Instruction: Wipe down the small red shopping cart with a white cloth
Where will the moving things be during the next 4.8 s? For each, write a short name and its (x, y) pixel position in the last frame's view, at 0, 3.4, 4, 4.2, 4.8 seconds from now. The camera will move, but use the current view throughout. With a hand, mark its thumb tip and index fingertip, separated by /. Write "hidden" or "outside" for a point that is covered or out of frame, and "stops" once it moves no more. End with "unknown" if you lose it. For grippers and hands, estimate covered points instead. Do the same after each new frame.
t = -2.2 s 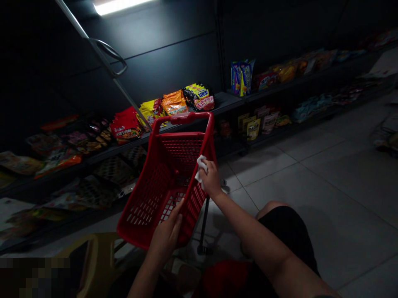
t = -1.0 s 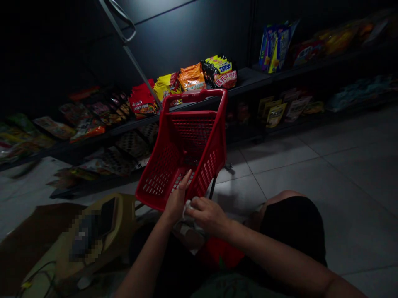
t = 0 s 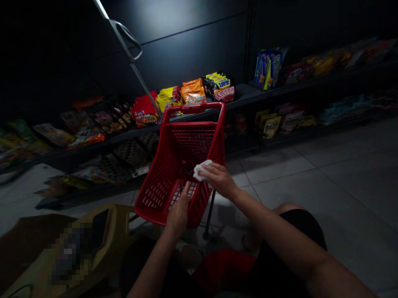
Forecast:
white cloth: (201, 171) (209, 182) (194, 208) (200, 192) (217, 182)
right hand: (207, 177)/(198, 173) (203, 193)/(204, 185) (189, 214)/(188, 213) (198, 197)/(197, 196) (215, 184)/(215, 179)

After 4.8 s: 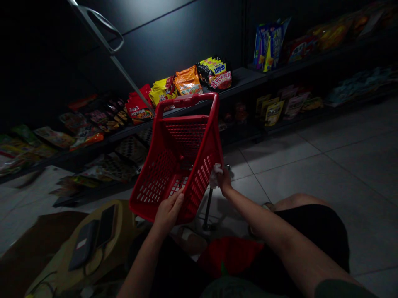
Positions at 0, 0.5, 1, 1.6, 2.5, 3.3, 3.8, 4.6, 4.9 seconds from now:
small red shopping cart: (180, 161) (181, 158) (180, 157) (178, 160) (180, 162) (182, 163) (182, 160) (190, 159) (187, 157)
white cloth: (216, 175) (206, 188) (205, 183) (204, 178) (214, 165) (214, 170) (232, 137) (213, 155) (235, 123)
left hand: (182, 195)/(185, 187) (183, 194)/(184, 186) (184, 192)/(186, 185) (181, 196)/(182, 189) (180, 201)/(182, 192) (178, 201)/(180, 193) (177, 203)/(182, 194) (175, 195)/(182, 188) (170, 193)/(177, 185)
right hand: (214, 177)/(213, 172) (208, 181)/(207, 176) (205, 178)/(204, 175) (207, 180)/(205, 179) (212, 169)/(210, 166) (212, 176)/(212, 175) (228, 147)/(227, 139) (202, 167)/(193, 165) (220, 145)/(211, 144)

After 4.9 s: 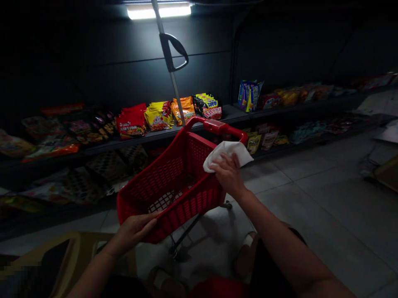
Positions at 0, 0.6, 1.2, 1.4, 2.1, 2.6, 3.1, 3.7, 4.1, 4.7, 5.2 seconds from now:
small red shopping cart: (179, 180) (176, 185) (174, 182) (174, 181) (177, 182) (176, 179) (174, 176) (175, 182) (179, 185) (173, 187) (168, 191)
white cloth: (228, 154) (228, 155) (232, 154) (232, 152) (223, 167) (219, 176) (185, 184) (195, 184) (221, 173) (228, 166) (221, 189)
left hand: (156, 222)/(164, 213) (143, 212)/(149, 213) (174, 199)/(170, 205) (174, 198)/(170, 203) (171, 198)/(166, 205) (171, 198)/(166, 205) (173, 200)/(168, 204) (169, 203)/(167, 204) (163, 206)/(161, 207) (179, 190)/(179, 198) (172, 194)/(172, 203)
right hand: (214, 172)/(206, 170) (221, 173)/(214, 167) (239, 161)/(230, 156) (238, 163)/(231, 156) (221, 177)/(220, 175) (216, 186)/(215, 181) (189, 198)/(181, 193) (195, 191)/(190, 189) (228, 181)/(223, 178) (241, 171)/(238, 156) (230, 199)/(226, 201)

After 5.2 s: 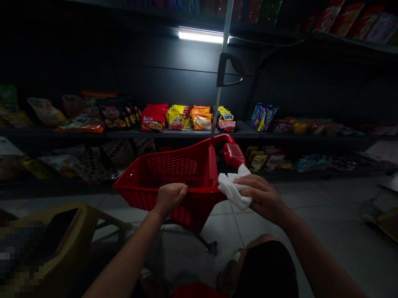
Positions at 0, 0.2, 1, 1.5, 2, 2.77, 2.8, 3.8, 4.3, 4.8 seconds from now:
white cloth: (235, 188) (226, 194) (221, 196) (207, 186) (206, 181) (199, 170) (201, 169) (195, 160) (206, 157) (208, 169)
left hand: (186, 186)/(184, 194) (182, 187)/(180, 196) (170, 189)/(168, 200) (166, 189)/(163, 201) (167, 190)/(166, 200) (166, 190)/(164, 201) (166, 190)/(165, 201) (165, 189)/(165, 199) (166, 189)/(165, 199) (162, 189)/(160, 198)
right hand: (242, 199)/(238, 198) (235, 202)/(231, 203) (225, 197)/(225, 197) (205, 173)/(210, 182) (204, 173)/(197, 175) (201, 166)/(200, 171) (202, 162)/(201, 166) (197, 179)/(198, 180) (203, 154)/(202, 156) (212, 162)/(211, 168)

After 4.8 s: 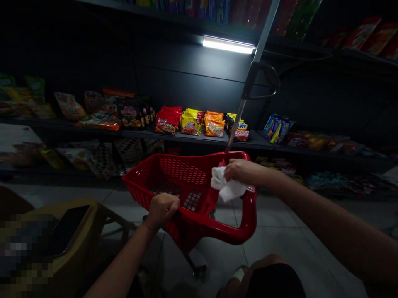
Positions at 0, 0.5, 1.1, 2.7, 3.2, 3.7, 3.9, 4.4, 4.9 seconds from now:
small red shopping cart: (191, 194) (191, 196) (194, 199) (229, 200) (224, 203) (219, 206) (216, 207) (213, 199) (211, 202)
white cloth: (226, 184) (234, 203) (251, 179) hidden (209, 242) (233, 233) (226, 265) (229, 236) (223, 249)
left hand: (177, 199)/(174, 209) (172, 199)/(169, 211) (171, 200)/(169, 211) (230, 226)/(227, 225) unknown
right hand: (231, 177)/(229, 183) (237, 189)/(231, 196) (262, 185)/(252, 179) unknown

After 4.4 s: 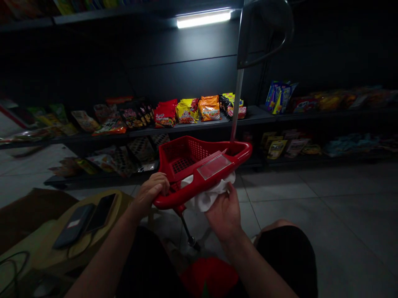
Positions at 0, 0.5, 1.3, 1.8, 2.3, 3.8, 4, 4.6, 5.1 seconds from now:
white cloth: (210, 193) (205, 202) (229, 190) (203, 167) (186, 179) (213, 216) (213, 220) (219, 220) (207, 232)
right hand: (226, 180)/(216, 174) (213, 184)/(209, 179) (228, 174)/(226, 167) (201, 189)/(200, 181) (189, 194)/(190, 189) (229, 208)/(232, 192) (221, 223)/(217, 211) (245, 217)/(246, 207) (223, 225)/(221, 217)

